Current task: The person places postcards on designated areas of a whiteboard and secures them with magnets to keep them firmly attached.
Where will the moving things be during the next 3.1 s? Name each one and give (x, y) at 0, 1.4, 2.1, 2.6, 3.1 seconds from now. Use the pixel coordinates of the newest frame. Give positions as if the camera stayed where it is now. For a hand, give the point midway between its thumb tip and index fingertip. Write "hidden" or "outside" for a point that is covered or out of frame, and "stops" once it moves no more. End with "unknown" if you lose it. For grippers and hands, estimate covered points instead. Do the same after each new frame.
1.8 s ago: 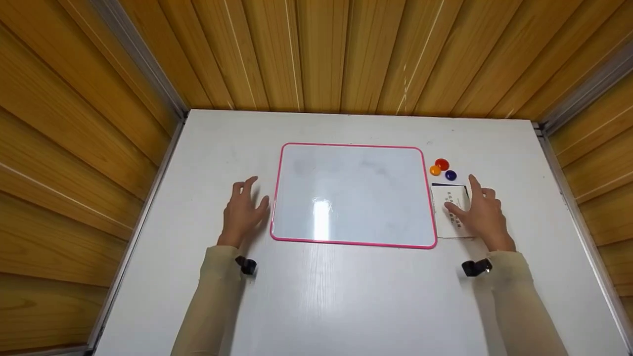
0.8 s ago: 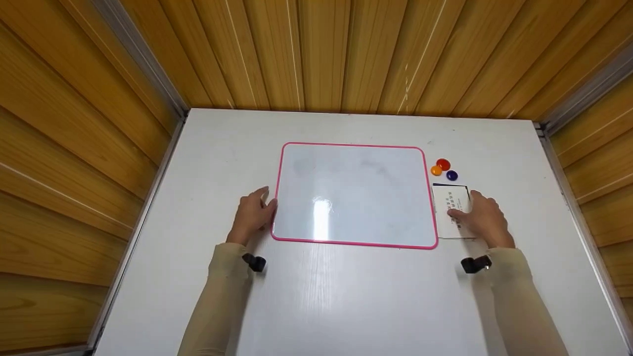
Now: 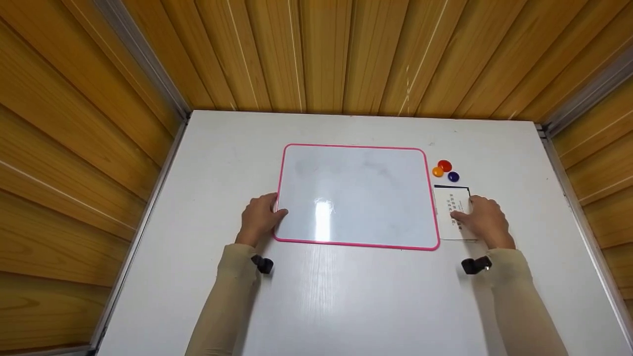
white postcard with small vertical text: (455, 214) (459, 209) (462, 203) (456, 199) (448, 195)
right hand: (464, 214) (482, 201) (485, 195) (479, 191) (469, 187)

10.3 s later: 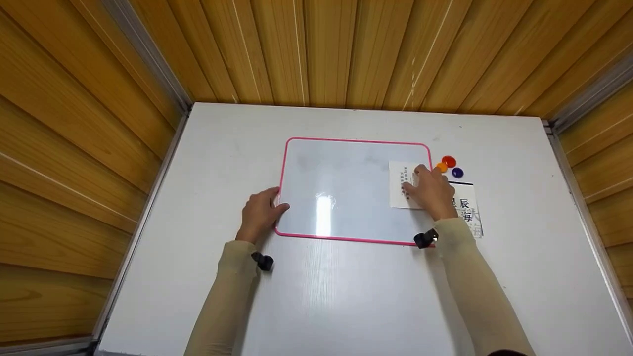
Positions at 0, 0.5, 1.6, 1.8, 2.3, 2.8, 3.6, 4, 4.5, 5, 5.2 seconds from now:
right hand: (414, 182) (417, 171) (438, 161) (446, 161) (463, 163) (463, 171) (461, 175) (461, 176) (461, 172) (459, 168) (457, 166)

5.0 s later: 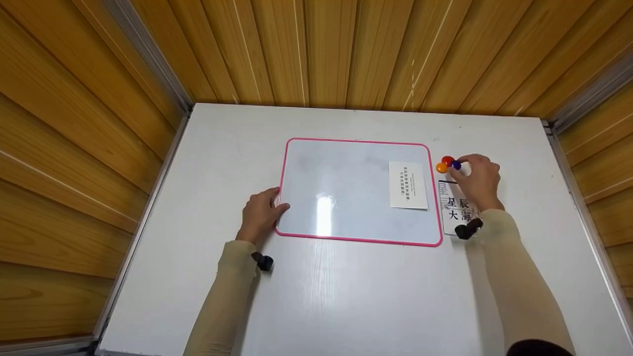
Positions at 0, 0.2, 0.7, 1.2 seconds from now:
round blue magnet: (456, 165) (455, 163) (447, 159) (438, 158)
right hand: (459, 168) (457, 166) (450, 163) (443, 161)

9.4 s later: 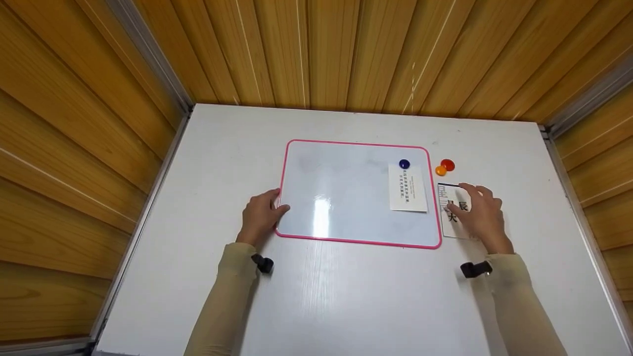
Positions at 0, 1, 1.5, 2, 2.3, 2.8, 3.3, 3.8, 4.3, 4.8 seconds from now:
right hand: (460, 198) (462, 206) (461, 209) (461, 209) (461, 209) (460, 209) (464, 207) (472, 204) (476, 203) (477, 201)

